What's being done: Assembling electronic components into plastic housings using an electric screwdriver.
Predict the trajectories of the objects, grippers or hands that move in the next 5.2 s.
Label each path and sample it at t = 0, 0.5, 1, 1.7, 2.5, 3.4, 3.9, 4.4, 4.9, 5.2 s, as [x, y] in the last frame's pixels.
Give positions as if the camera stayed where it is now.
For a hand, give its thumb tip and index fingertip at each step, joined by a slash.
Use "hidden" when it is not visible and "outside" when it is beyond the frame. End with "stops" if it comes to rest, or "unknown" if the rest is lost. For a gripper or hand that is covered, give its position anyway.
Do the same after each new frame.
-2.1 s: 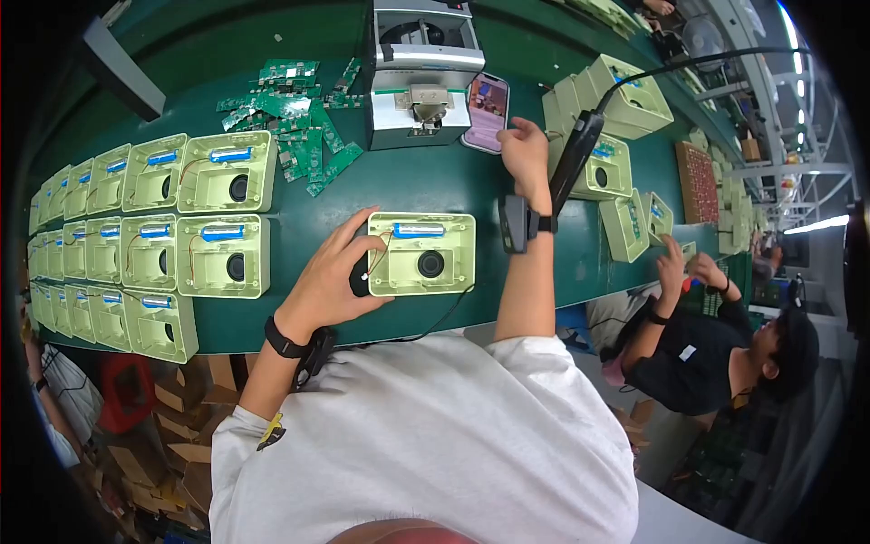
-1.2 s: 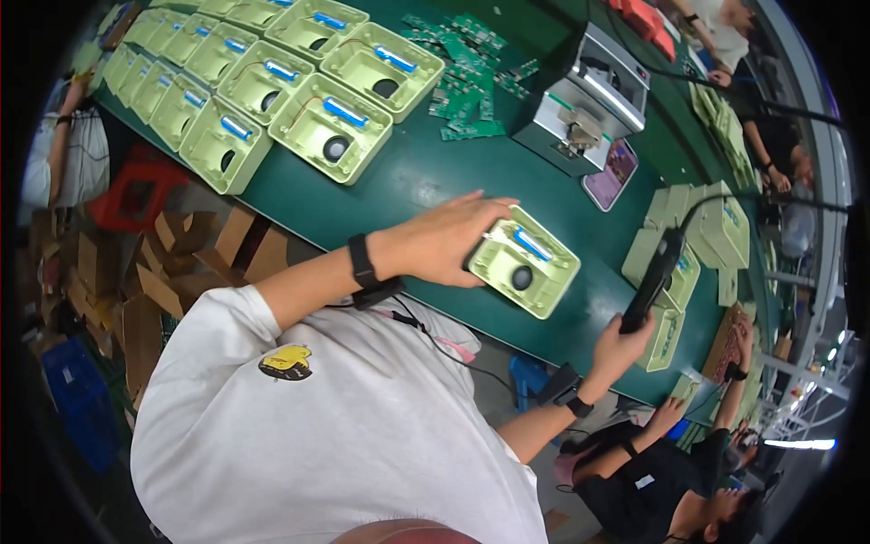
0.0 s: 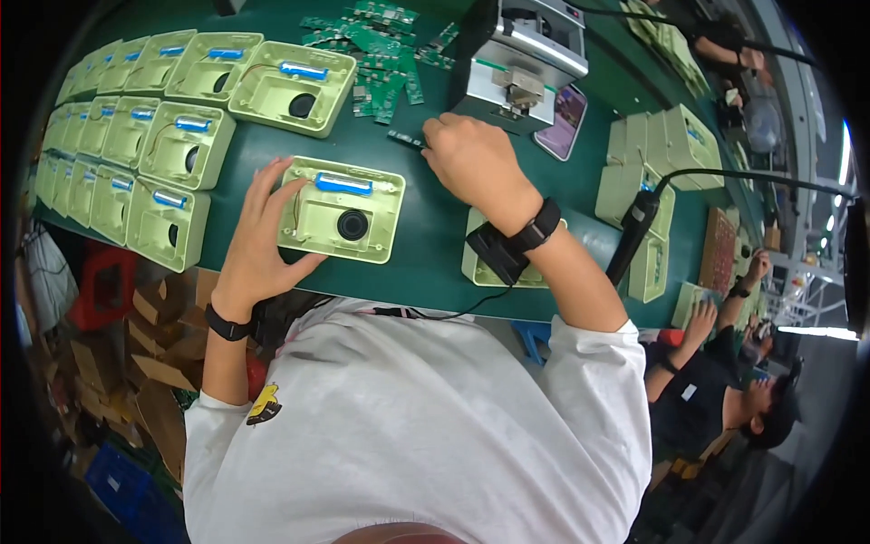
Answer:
light green plastic housing: [341, 209] [336, 217] [334, 220] [354, 213] [352, 214] [280, 225] [255, 230] [231, 228] stops
light green plastic housing: [294, 88] [294, 88] [294, 88] [294, 88] [294, 88] [361, 139] [379, 189] [382, 189] [374, 197] [372, 195]
green circuit board: [406, 140] [403, 173] [415, 181] [350, 184] [351, 185] [283, 197] [256, 201] [236, 201] stops
green circuit board: hidden hidden hidden hidden hidden hidden hidden [379, 67] [369, 159] [362, 158]
left hand: [319, 251]/[306, 177] [312, 255]/[303, 167] [309, 263]/[289, 175] [334, 262]/[320, 200] [335, 262]/[326, 193] [240, 274]/[226, 218] [236, 278]/[204, 206] [335, 238]/[338, 133] [335, 241]/[352, 155] [338, 239]/[351, 169]
right hand: [436, 153]/[437, 148] [453, 167]/[431, 151] [447, 173]/[445, 167] [380, 195]/[382, 192] [376, 193]/[381, 191] [396, 193]/[401, 182] [405, 98]/[410, 93] [405, 86]/[408, 78] [401, 175]/[396, 174] [401, 172]/[395, 168]

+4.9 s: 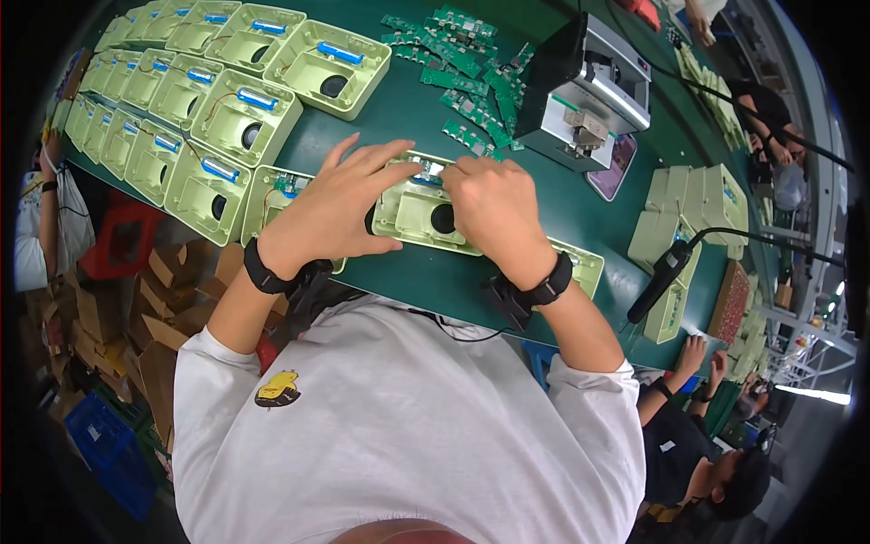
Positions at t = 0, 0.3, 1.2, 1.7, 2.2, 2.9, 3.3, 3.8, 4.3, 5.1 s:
black electric screwdriver: [659, 282] [659, 282] [659, 282] [659, 282] [659, 282] [659, 282] [659, 282] [659, 282] [658, 269] [748, 222]
light green plastic housing: [576, 275] [576, 275] [576, 275] [576, 285] [574, 282] [574, 281] [571, 279] [575, 281] [581, 282] [571, 229]
light green plastic housing: [426, 204] [424, 202] [421, 194] [410, 191] stops
green circuit board: hidden hidden [525, 142] [554, 254] [552, 252] [554, 253] [548, 250] [547, 248] [559, 250] [555, 199]
left hand: [385, 242]/[416, 163] [388, 241]/[412, 175] [384, 236]/[416, 166] [495, 303]/[530, 249] [500, 306]/[526, 258] [522, 260]/[519, 255] [516, 259]/[513, 258] [517, 263]/[525, 246] [519, 304]/[539, 249] [502, 248]/[537, 194]
right hand: [458, 189]/[453, 187] [459, 186]/[453, 181] [549, 178]/[554, 171] [569, 274]/[571, 270] [574, 268]/[575, 266] [573, 269]/[575, 265] [564, 267]/[565, 263] [562, 265]/[565, 260] [638, 275]/[656, 279] [743, 193]/[714, 172]

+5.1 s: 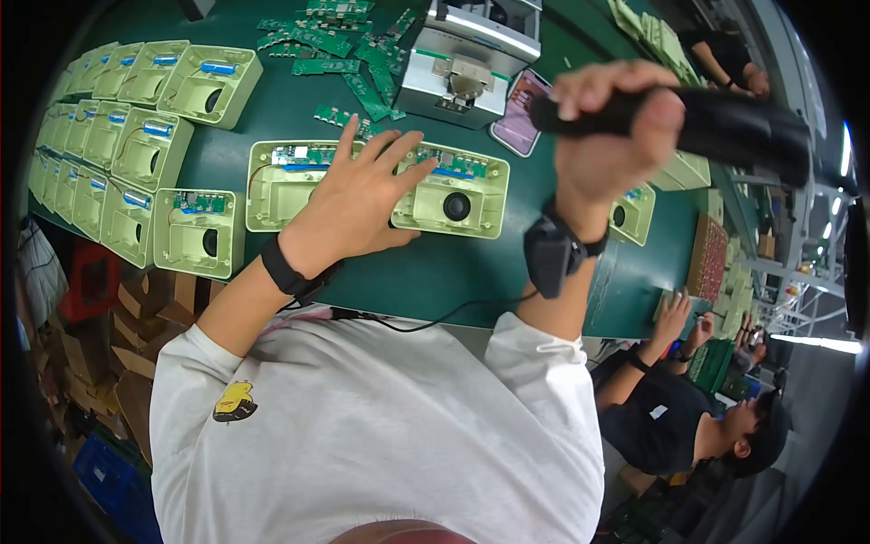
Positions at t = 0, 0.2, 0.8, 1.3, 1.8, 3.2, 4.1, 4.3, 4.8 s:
black electric screwdriver: [680, 125] [595, 28] [551, 103] [524, 106] [599, 56] [647, 141] [553, 161] [553, 160] [547, 155]
light green plastic housing: [451, 190] [445, 190] [436, 190] [430, 190] [438, 185] [466, 195] [503, 237] stops
light green plastic housing: [296, 185] [296, 185] [296, 185] [296, 185] [296, 185] [296, 185] [418, 201] stops
green circuit board: [304, 155] [304, 155] [304, 155] [304, 155] [304, 155] [304, 155] [417, 170] stops
green circuit board: [454, 163] [455, 164] [445, 161] [434, 161] [455, 161] [481, 171] hidden hidden hidden
left hand: [404, 227]/[430, 162] [408, 228]/[430, 161] [409, 232]/[423, 159] [408, 227]/[416, 142] [409, 228]/[418, 134] [430, 258]/[448, 163] [371, 243]/[396, 172] stops
right hand: [666, 91]/[623, 78] [526, 16]/[517, 31] [462, 117]/[477, 105] [438, 121]/[452, 111] [521, 38]/[513, 39] [613, 111]/[584, 98] [476, 167]/[482, 145] [484, 164]/[486, 144] [488, 164]/[495, 142]

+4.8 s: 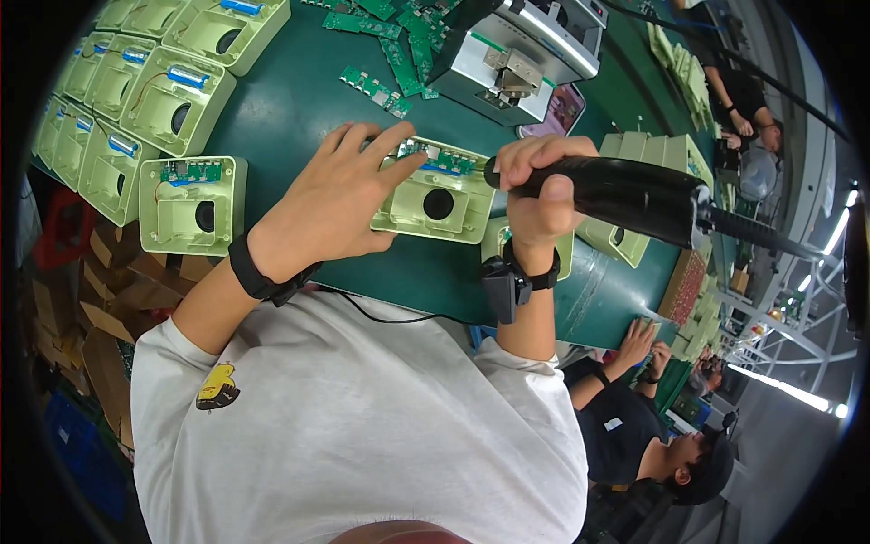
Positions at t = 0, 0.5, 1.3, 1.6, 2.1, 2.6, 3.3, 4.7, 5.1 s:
black electric screwdriver: [605, 192] [671, 179] [576, 156] [575, 144] [665, 410] [650, 425] [663, 359] [671, 273] [667, 234]
light green plastic housing: [193, 205] [193, 205] [193, 205] [193, 205] [193, 205] [193, 205] [217, 198] [188, 215] [262, 194]
light green plastic housing: [434, 190] [451, 186] [436, 183] [442, 187] [546, 273] [573, 327] hidden [593, 326] [593, 326]
light green plastic housing: [179, 102] [179, 102] [179, 102] [179, 102] [179, 102] [179, 102] [179, 102] [179, 102] [207, 101]
green circuit board: [190, 171] [190, 171] [190, 171] [190, 171] [190, 171] [190, 171] [211, 168] [186, 183] [261, 159]
green circuit board: [440, 158] [457, 157] [437, 147] [436, 151] [555, 245] [587, 310] hidden hidden [604, 319]
left hand: [378, 225]/[420, 157] [407, 219]/[419, 123] [414, 226]/[408, 109] [411, 221]/[421, 140] [480, 290]/[486, 251] [527, 326]/[559, 300] [233, 244]/[240, 176] [172, 265]/[178, 145] [234, 237]/[239, 138]
right hand: [543, 182]/[544, 156] [635, 143]/[600, 107] [476, 142]/[484, 119] [473, 133]/[477, 118] [663, 462]/[666, 410] [647, 473]/[651, 432] [671, 415]/[671, 357] [680, 302]/[654, 244] [681, 246]/[645, 200]

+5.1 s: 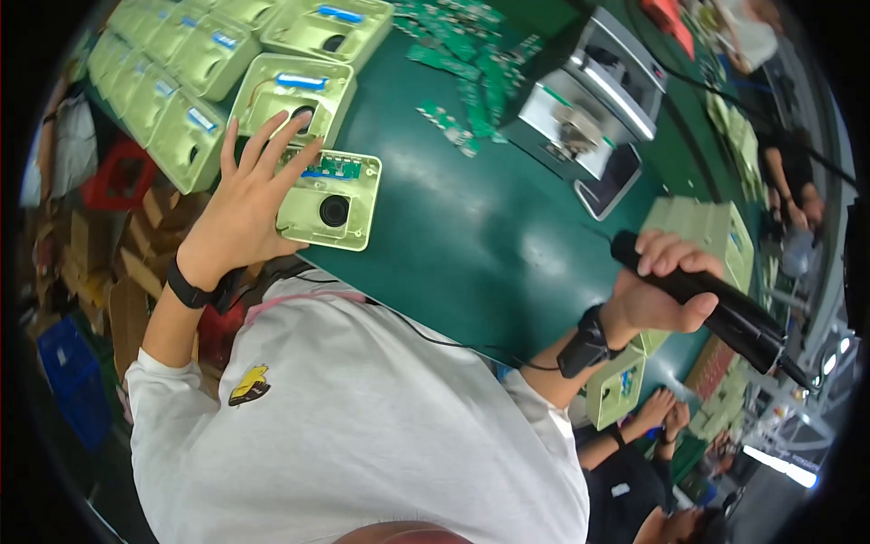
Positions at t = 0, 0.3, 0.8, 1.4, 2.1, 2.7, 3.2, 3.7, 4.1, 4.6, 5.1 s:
black electric screwdriver: [700, 299] [756, 248] [740, 197] [714, 129] [636, 148] [704, 136] [703, 249] [692, 207] [700, 244] [650, 513] [645, 304]
light green plastic housing: [329, 200] [390, 195] [500, 243] [519, 216] [512, 213] [522, 215] [514, 217] [514, 218] [513, 219] [664, 334] [659, 318]
light green plastic housing: [294, 101] [332, 107] stops
green circuit board: [333, 167] [390, 165] [514, 221] [529, 190] [521, 181] [532, 188] [527, 191] [528, 191] [528, 192] [681, 325] hidden
left hand: [294, 232]/[318, 142] [370, 246]/[410, 160] [460, 271]/[520, 205] [482, 252]/[513, 144] [487, 254]/[512, 142] [485, 253]/[512, 138] [478, 256]/[502, 143] unknown
right hand: [712, 311]/[685, 264] [707, 190]/[678, 158] [670, 144]/[652, 133] [670, 149]/[648, 133] [574, 165]/[568, 150] [686, 149]/[659, 128] [677, 291]/[654, 248] [645, 235]/[629, 209] [625, 221]/[614, 202] outside/[650, 507] [631, 276]/[632, 284]

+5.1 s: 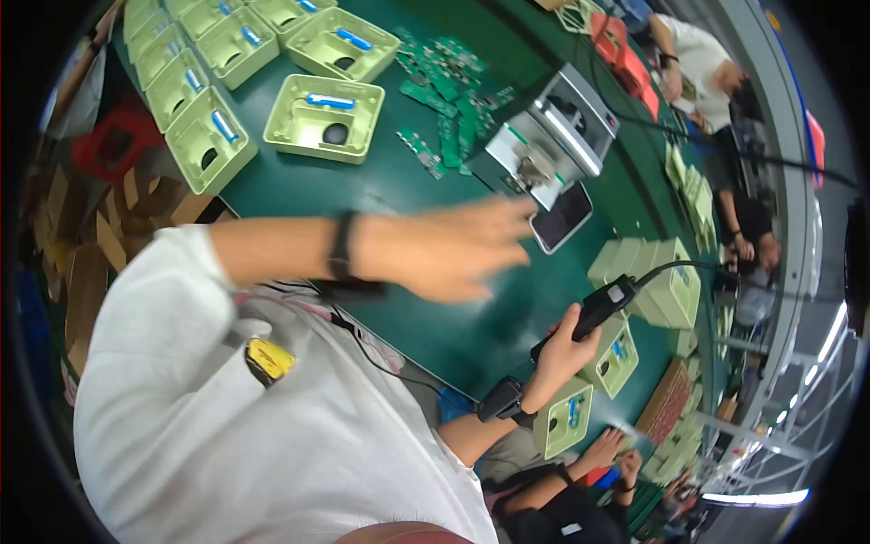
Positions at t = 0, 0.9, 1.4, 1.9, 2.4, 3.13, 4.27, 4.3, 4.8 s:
black electric screwdriver: [587, 316] [582, 294] stops
light green plastic housing: [324, 118] [324, 118] [324, 118] [324, 118] [324, 118] [324, 118] [324, 118] [324, 118] [322, 147]
light green plastic housing: [211, 140] [232, 175] [281, 217] [288, 225] [374, 257] [411, 265] [431, 278] stops
light green plastic housing: [177, 90] [175, 112] stops
green circuit board: [421, 152] [421, 152] [421, 152] [390, 192] [447, 229] [462, 230] [437, 236] stops
left hand: [475, 284]/[515, 250] [234, 183]/[223, 134] [260, 235]/[255, 177] [254, 218]/[266, 170] [331, 249]/[351, 206] [369, 253]/[391, 223] [379, 258]/[411, 210] [376, 248]/[409, 193] [292, 183]/[305, 110]
right hand: [576, 302]/[577, 313] [555, 201]/[595, 223] [561, 201]/[583, 225] [416, 214]/[404, 189] [457, 269]/[458, 260] [475, 268]/[479, 257] [455, 237]/[467, 230] [453, 222]/[466, 215] [415, 125]/[424, 119]

